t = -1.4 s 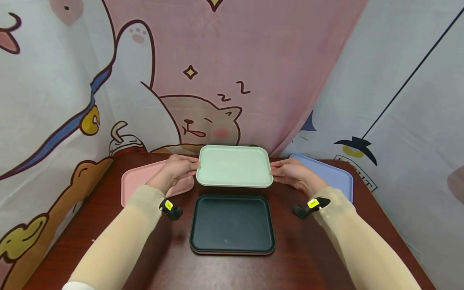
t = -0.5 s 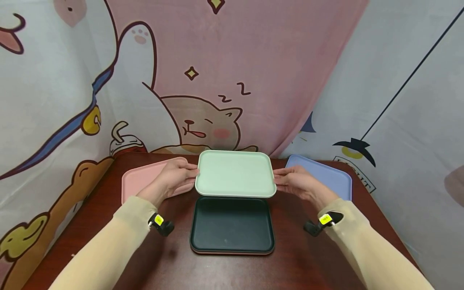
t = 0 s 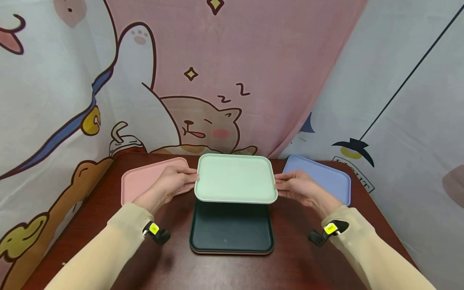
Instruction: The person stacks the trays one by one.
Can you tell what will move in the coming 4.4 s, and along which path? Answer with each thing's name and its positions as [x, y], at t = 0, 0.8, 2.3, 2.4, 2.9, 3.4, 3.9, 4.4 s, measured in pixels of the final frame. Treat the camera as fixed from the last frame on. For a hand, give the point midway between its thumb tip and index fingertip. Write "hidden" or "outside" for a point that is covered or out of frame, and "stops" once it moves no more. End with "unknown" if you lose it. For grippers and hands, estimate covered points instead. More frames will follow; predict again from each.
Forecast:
light green tray: [236, 178] [235, 186] [233, 204] [233, 205] [233, 208] [233, 210] [233, 213] [233, 216]
left hand: [203, 174] [201, 183] [198, 201] [198, 201] [198, 205] [198, 207] [198, 210] [199, 213]
right hand: [278, 182] [280, 190] [278, 207] [277, 209] [277, 210] [277, 213] [277, 215] [277, 218]

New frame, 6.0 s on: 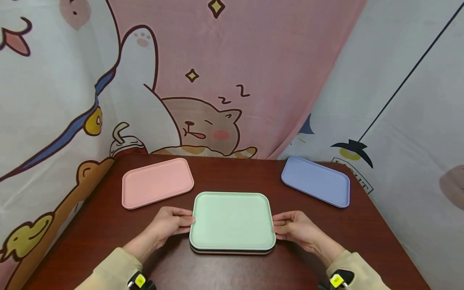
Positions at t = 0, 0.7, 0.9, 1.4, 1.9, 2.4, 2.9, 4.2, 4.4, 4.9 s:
left hand: [199, 219] [199, 220] [199, 220] [199, 220] [198, 219] [188, 209] [174, 199] [133, 195] [126, 197] [118, 199]
right hand: [276, 225] [276, 227] [276, 227] [277, 229] [278, 227] [282, 213] [281, 197] [250, 176] [243, 174] [228, 173]

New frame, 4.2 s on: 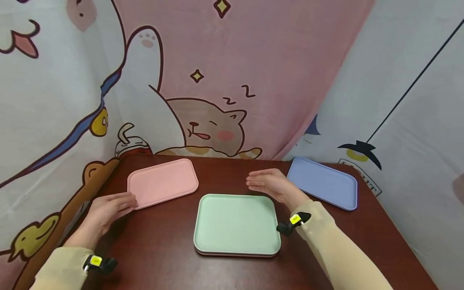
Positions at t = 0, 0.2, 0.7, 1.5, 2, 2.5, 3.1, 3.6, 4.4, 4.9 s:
pink tray: [163, 184] [163, 184] [163, 184] [163, 184] [163, 184] [163, 184] [162, 183] [161, 180] [167, 178] [177, 176]
left hand: [138, 195] [131, 197] [123, 199] [124, 199] [127, 200] [130, 199] [131, 199] [128, 197] [134, 194] [143, 191]
right hand: [255, 178] [248, 176] [232, 174] [210, 177] [206, 179] [204, 180] [201, 181] [200, 180] [209, 178] [219, 178]

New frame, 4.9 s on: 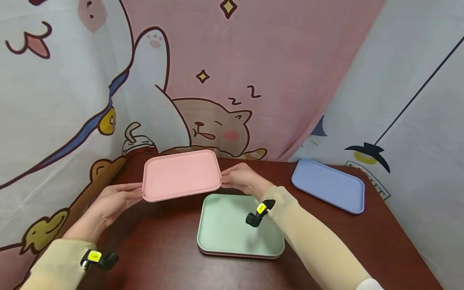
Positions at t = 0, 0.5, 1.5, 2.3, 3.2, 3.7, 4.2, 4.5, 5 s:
pink tray: [182, 176] [197, 176] [218, 180] [232, 186] [241, 190] [243, 195] [243, 201] [243, 205] [243, 210]
left hand: [148, 189] [163, 187] [184, 186] [196, 192] [203, 197] [204, 202] [204, 209] [205, 212] [206, 218]
right hand: [224, 179] [240, 183] [263, 192] [278, 202] [289, 207] [292, 212] [293, 219] [293, 222] [294, 228]

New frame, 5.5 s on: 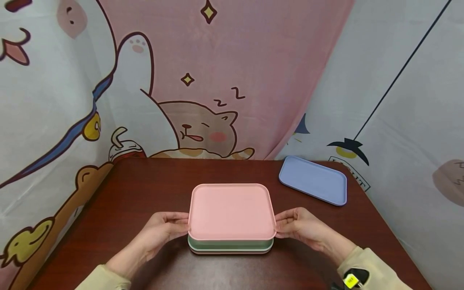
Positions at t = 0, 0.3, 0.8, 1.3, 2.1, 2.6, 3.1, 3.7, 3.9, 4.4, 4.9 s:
pink tray: [232, 211] [232, 214] [231, 217] stops
left hand: [195, 221] [195, 224] [195, 227] [195, 230] [195, 230] [195, 231] [195, 232] [194, 228] [193, 223] [197, 210] [207, 198]
right hand: [279, 226] [279, 228] [278, 232] [277, 233] [276, 234] [276, 235] [277, 235] [279, 232] [281, 228] [289, 218] [300, 210]

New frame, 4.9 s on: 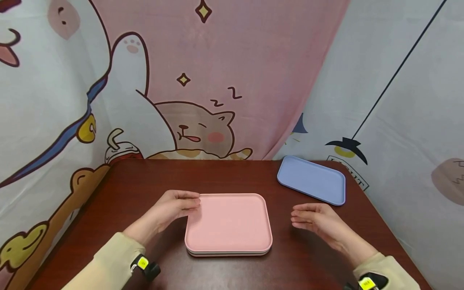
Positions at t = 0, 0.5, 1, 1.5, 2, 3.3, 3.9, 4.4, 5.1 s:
left hand: [204, 200] [224, 190] [240, 183] [247, 176] [253, 174] [279, 174] [284, 176] [284, 174] [281, 179]
right hand: [298, 211] [315, 206] [328, 203] [337, 200] [349, 199] [360, 199] [357, 197] [357, 198] [353, 200]

